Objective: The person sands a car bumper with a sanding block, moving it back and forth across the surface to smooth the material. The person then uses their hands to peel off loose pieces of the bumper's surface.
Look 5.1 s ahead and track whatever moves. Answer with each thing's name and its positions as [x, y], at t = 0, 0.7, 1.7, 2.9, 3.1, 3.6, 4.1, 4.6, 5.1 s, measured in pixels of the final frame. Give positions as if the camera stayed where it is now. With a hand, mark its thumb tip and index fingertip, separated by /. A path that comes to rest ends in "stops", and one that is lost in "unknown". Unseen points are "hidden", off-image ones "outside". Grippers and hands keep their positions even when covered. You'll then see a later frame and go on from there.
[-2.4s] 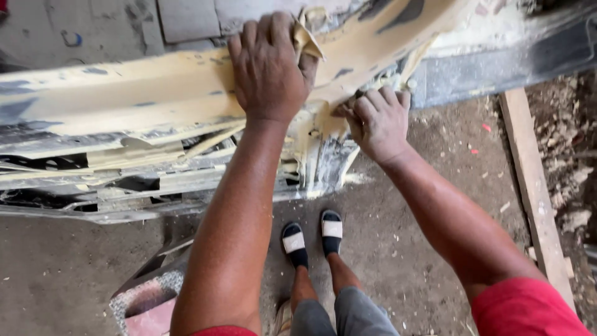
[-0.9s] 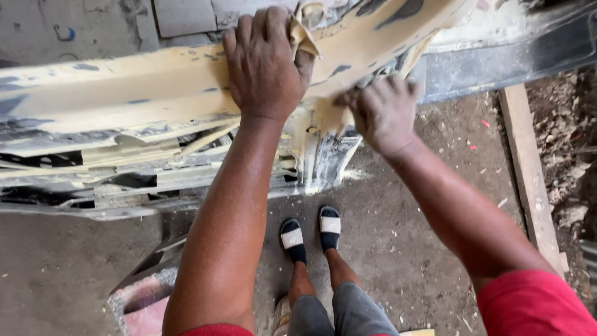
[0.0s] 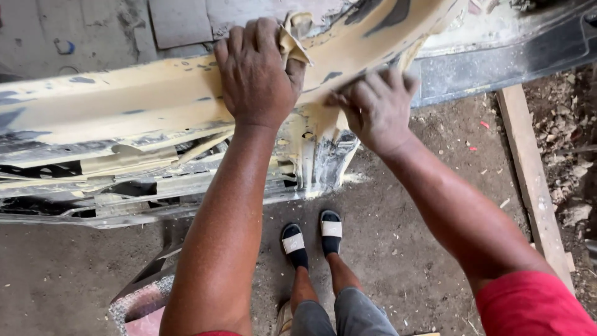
small reddish-brown sandpaper piece: [336, 99] [338, 110] [335, 111] [334, 110] [336, 103] [337, 99] [334, 99] [334, 97] [339, 98]

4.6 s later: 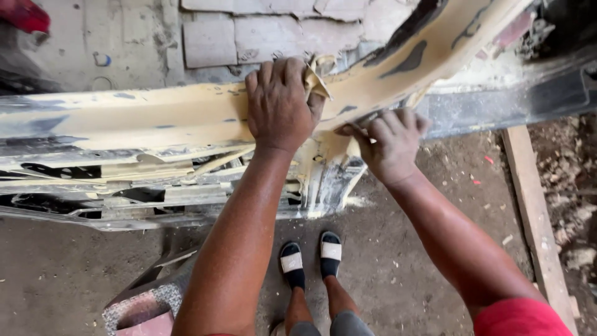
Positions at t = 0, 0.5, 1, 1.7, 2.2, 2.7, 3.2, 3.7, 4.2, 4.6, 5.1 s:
small reddish-brown sandpaper piece: [351, 130] [356, 131] [366, 127] [346, 147] [343, 142] [337, 142] [335, 145] [334, 152] [340, 155] [340, 140] [343, 137]
right hand: [344, 135]/[357, 134] [349, 138]/[366, 135] [351, 135]/[368, 129] [347, 142]/[356, 145] [347, 143]/[352, 144] [340, 142]/[348, 146] [334, 142]/[339, 144] [336, 146]/[347, 147] [342, 146]/[351, 148] stops

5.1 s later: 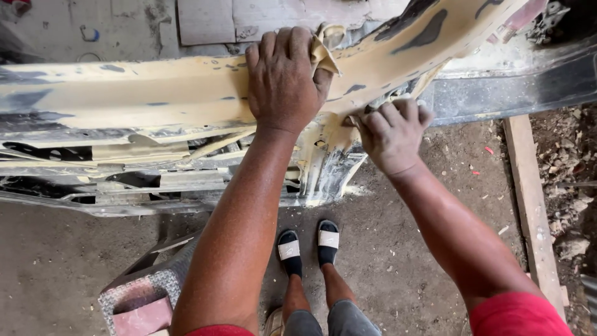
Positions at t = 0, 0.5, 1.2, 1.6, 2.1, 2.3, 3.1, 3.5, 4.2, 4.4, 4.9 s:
small reddish-brown sandpaper piece: [352, 120] [353, 122] [349, 126] [346, 135] [352, 130] [354, 126] [354, 120] [351, 134] [357, 122] [358, 125] [352, 136]
crumpled beige rag: [325, 49] [329, 53] [328, 57] [328, 51] [337, 43] [338, 39] [332, 41] [338, 40] [335, 43] [335, 45] [330, 47]
left hand: [327, 59]/[305, 43] [324, 63]/[308, 45] [329, 62]/[308, 46] [329, 58]/[308, 42] [334, 56]/[316, 36] [336, 54]/[316, 32] [334, 50]/[313, 33] [340, 51]/[317, 28] [335, 52]/[314, 33] [332, 52]/[314, 32] [328, 54]/[311, 32]

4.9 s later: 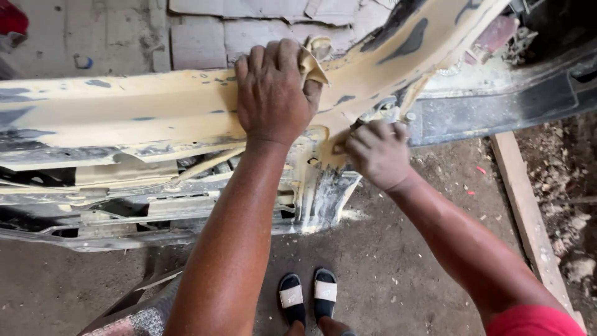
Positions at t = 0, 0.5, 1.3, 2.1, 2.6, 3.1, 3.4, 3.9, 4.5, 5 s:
small reddish-brown sandpaper piece: [341, 147] [336, 147] [338, 144] [347, 136] [386, 144] [395, 150] [387, 157] [318, 150] [322, 143] [310, 151]
crumpled beige rag: [313, 62] [315, 54] [317, 56] [316, 59] [360, 107] [361, 127] [336, 174] [345, 164] [360, 145] [320, 67]
left hand: [312, 68]/[294, 48] [318, 66]/[298, 47] [319, 67]/[297, 48] [311, 71]/[295, 53] [357, 131]/[352, 118] [352, 146]/[352, 129] [335, 183]/[336, 170] [337, 158]/[341, 156] [327, 152]/[328, 147] [313, 154]/[308, 152]
right hand: [342, 142]/[352, 139] [338, 140]/[346, 139] [342, 140]/[346, 140] [356, 137]/[358, 135] [373, 149]/[398, 153] [388, 148]/[396, 147] [379, 157]/[387, 150] [334, 178]/[334, 152] [371, 146]/[368, 134] [334, 61]/[331, 29]

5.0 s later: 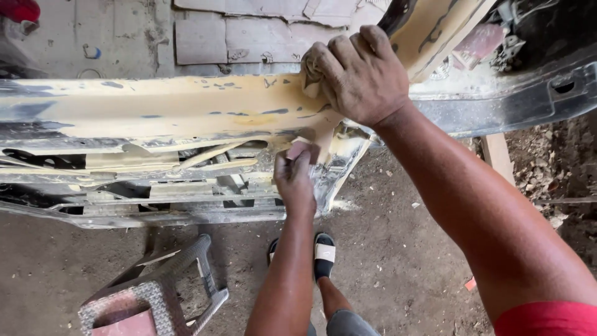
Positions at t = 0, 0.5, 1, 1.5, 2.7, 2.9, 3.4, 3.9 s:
small reddish-brown sandpaper piece: [300, 149] [306, 136] [308, 135] [309, 135] [312, 137] [312, 137] [312, 132] [310, 157]
left hand: [303, 153]/[299, 150] [312, 150]/[306, 155] [323, 146]/[311, 137] [314, 140]/[308, 133] [316, 149]/[315, 137] [316, 148]/[316, 134] [318, 151]/[317, 139] [318, 156]/[317, 143]

